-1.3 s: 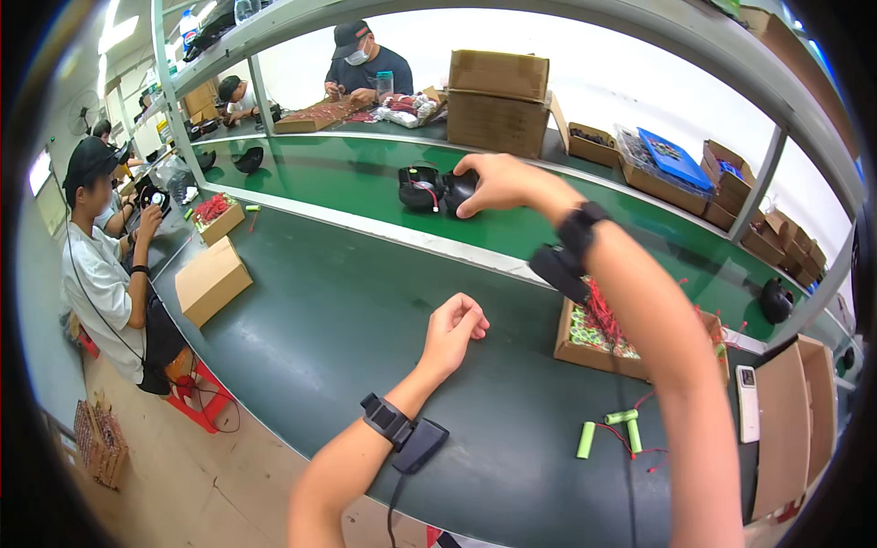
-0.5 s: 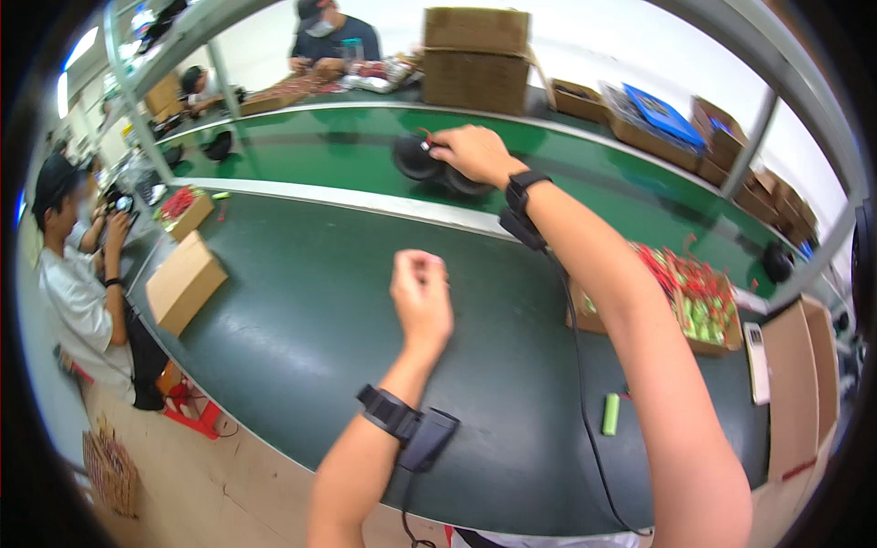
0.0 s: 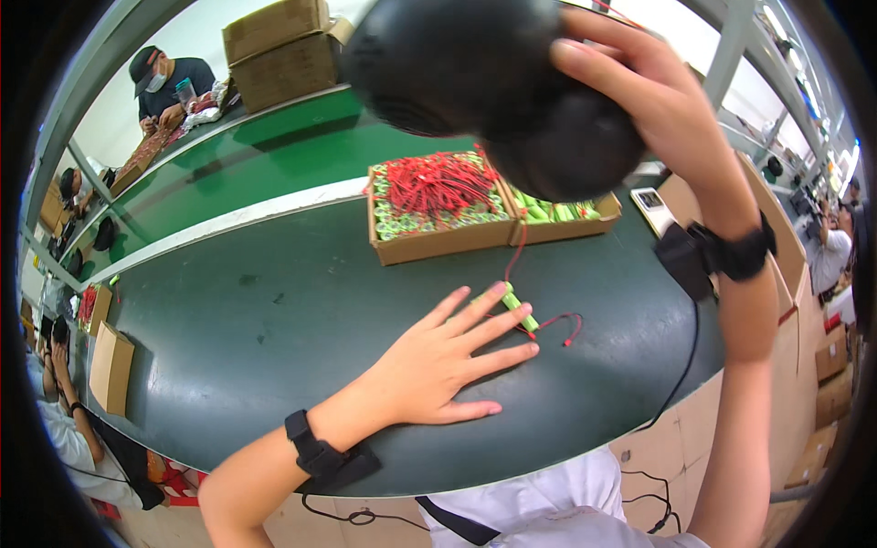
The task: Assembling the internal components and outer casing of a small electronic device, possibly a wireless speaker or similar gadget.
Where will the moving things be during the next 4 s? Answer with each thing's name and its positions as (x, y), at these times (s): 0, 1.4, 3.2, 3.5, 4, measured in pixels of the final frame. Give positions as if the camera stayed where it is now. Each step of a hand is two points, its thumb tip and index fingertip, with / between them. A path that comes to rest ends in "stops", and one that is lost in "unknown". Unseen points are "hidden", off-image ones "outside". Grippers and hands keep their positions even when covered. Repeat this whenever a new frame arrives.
black casing half with red wires: (445, 62) (512, 340) (543, 363) (532, 388) (576, 402)
plain black casing half: (565, 141) (614, 284) (631, 282) stops
green battery with red lead: (519, 310) (503, 259) stops
left hand: (498, 397)/(529, 338) (518, 407)/(514, 250) (540, 442)/(561, 402) (534, 474)/(548, 429) (591, 459)/(609, 428)
right hand: (553, 55)/(526, 40) (626, 342)/(623, 315) (626, 391)/(614, 294) (598, 359)/(594, 313) (602, 367)/(622, 352)

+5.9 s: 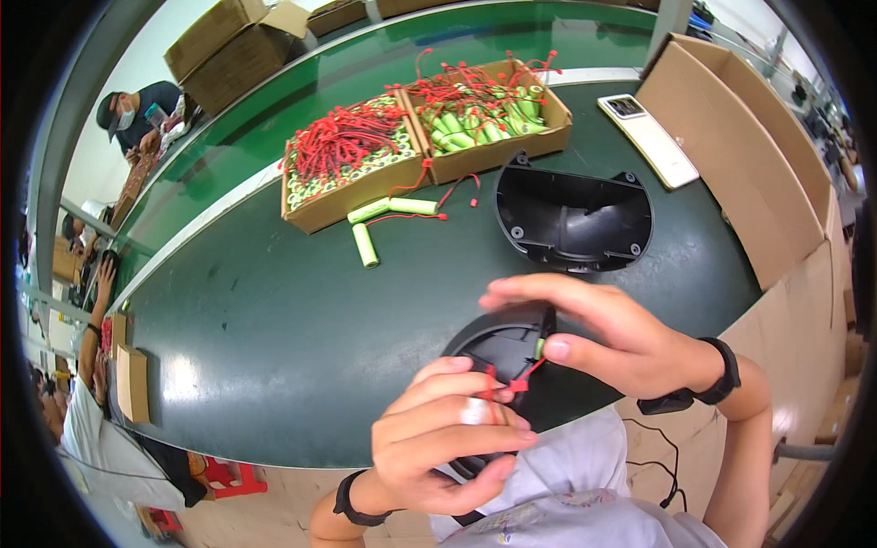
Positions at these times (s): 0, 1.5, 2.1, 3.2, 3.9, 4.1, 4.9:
black casing half with red wires: (493, 377) (491, 388) (510, 367) (519, 354) (522, 354) (518, 354) (505, 353)
plain black casing half: (573, 216) (573, 216) (573, 216) (610, 351) (604, 347) (599, 342) (580, 361)
left hand: (510, 458)/(519, 436) (515, 480)/(503, 406) (552, 452)/(540, 383) (534, 419)/(537, 356) (532, 408)/(544, 351) (542, 411)/(544, 353) (588, 457)/(396, 334)
right hand: (543, 356)/(504, 289) (537, 371)/(504, 317) (671, 250)/(670, 213) (593, 457)/(625, 290) (597, 464)/(600, 272) (632, 467)/(604, 265) (618, 458)/(563, 257)

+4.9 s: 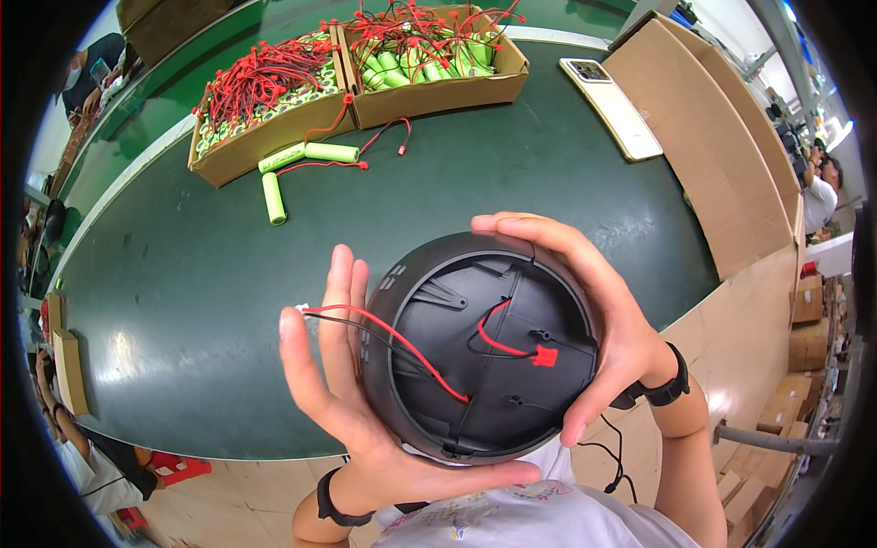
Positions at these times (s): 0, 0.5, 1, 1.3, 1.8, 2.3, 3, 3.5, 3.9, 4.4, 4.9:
black casing half with red wires: (432, 336) (439, 303) (430, 308) (433, 303) (435, 305) (449, 313) (444, 313) (432, 319) (434, 333) (419, 293) (429, 296)
plain black casing half: (534, 363) (501, 363) (507, 368) (515, 366) (518, 362) (525, 376) (522, 374) (507, 393) (511, 405) (531, 377) (534, 422)
left hand: (534, 456)/(289, 313) (532, 434)/(343, 276) (527, 433)/(352, 274) (526, 436)/(353, 269) (522, 436)/(355, 273) (518, 461)/(377, 285) (508, 458)/(373, 274) (493, 462)/(363, 267) (497, 459)/(372, 296) (566, 463)/(235, 279) (566, 466)/(266, 304)
right hand: (570, 460)/(510, 220) (551, 464)/(517, 198) (514, 310)/(500, 238) (518, 321)/(500, 293) (509, 252)/(505, 238) (616, 271)/(489, 212) (619, 276)/(490, 218) (616, 268)/(470, 217) (602, 316)/(485, 236) (568, 261)/(464, 253) (539, 356)/(480, 293)

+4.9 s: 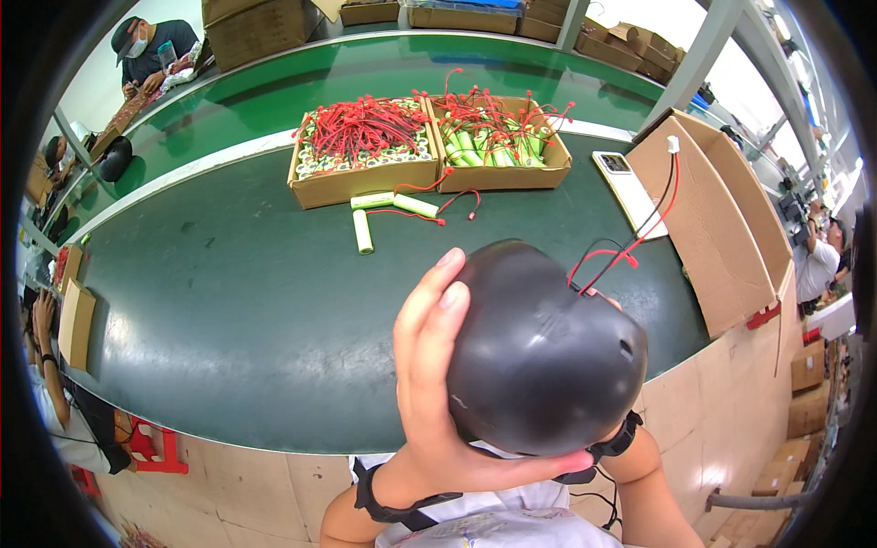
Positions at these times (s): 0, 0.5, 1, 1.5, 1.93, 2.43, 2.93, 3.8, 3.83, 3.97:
black casing half with red wires: (500, 315) (481, 319) (472, 326) (473, 328) (476, 329) (455, 341) (457, 351) (426, 319) (427, 315) (414, 289)
plain black casing half: (575, 377) (487, 401) (479, 411) (479, 415) (476, 414) (446, 443) (446, 461) (322, 337) (323, 333) (343, 346)
left hand: (582, 454)/(453, 281) (478, 444)/(428, 290) (491, 455)/(418, 296) (499, 454)/(407, 300) (491, 450)/(415, 298) (477, 487)/(378, 302) (361, 492)/(381, 307) (458, 418)/(353, 333) (407, 409)/(369, 327) (265, 400)/(351, 314)
right hand: (564, 372)/(525, 325) (584, 348)/(537, 284) (526, 377)/(519, 347) (531, 318)/(534, 316) (568, 295)/(490, 271) (598, 318)/(500, 269) (636, 371)/(516, 275) (524, 384)/(501, 297) (520, 385)/(505, 295) (511, 414)/(514, 284)

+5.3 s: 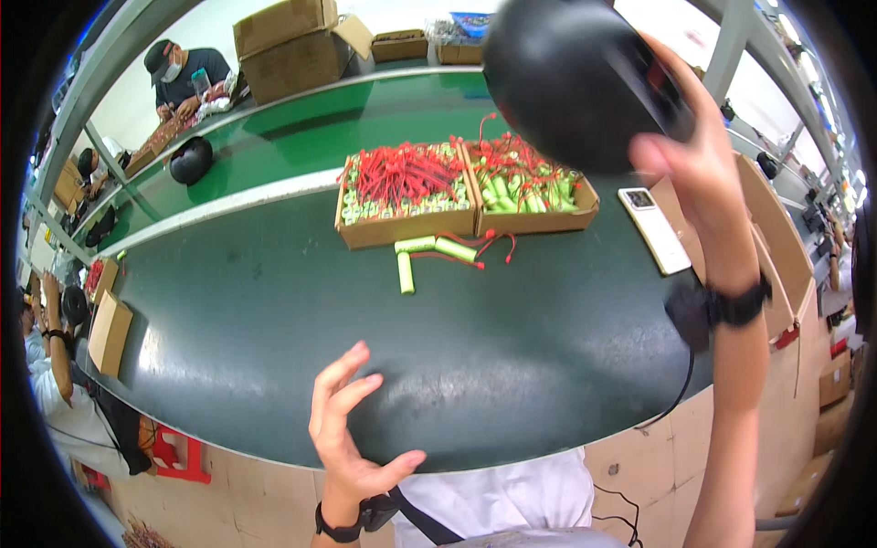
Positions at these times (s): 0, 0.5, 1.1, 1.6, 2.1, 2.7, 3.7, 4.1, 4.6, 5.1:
black casing half with red wires: (596, 55) (454, 79) (471, 94) (485, 88) stops
plain black casing half: (569, 110) (453, 105) (472, 120) (489, 108) stops
left hand: (432, 452)/(375, 381) (369, 425)/(354, 456) (372, 429)/(357, 458) (344, 421)/(330, 448) (278, 519)/(287, 526) unknown
right hand: (624, 167)/(623, 51) (428, 88)/(474, 69) (445, 102)/(497, 78) (570, 95)/(596, 129) (575, 267)/(594, 285) (609, 241)/(623, 255) (591, 527)/(595, 517) (587, 536)/outside (628, 494)/(623, 497) (703, 441)/(687, 436)

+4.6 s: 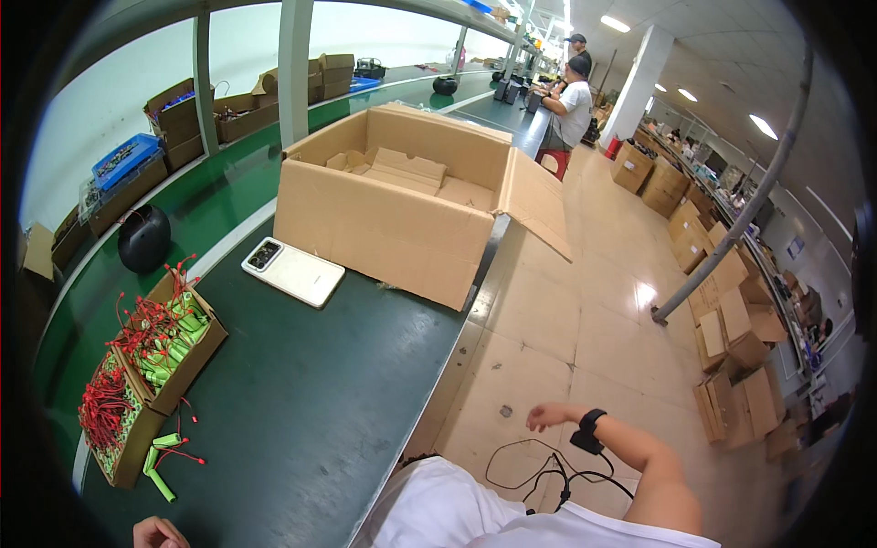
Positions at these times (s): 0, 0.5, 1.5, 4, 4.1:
right hand: (526, 428)/(527, 431) (390, 503)/(389, 492) (227, 488)/(247, 479) (192, 405)/(217, 402) (206, 399)/(242, 388)

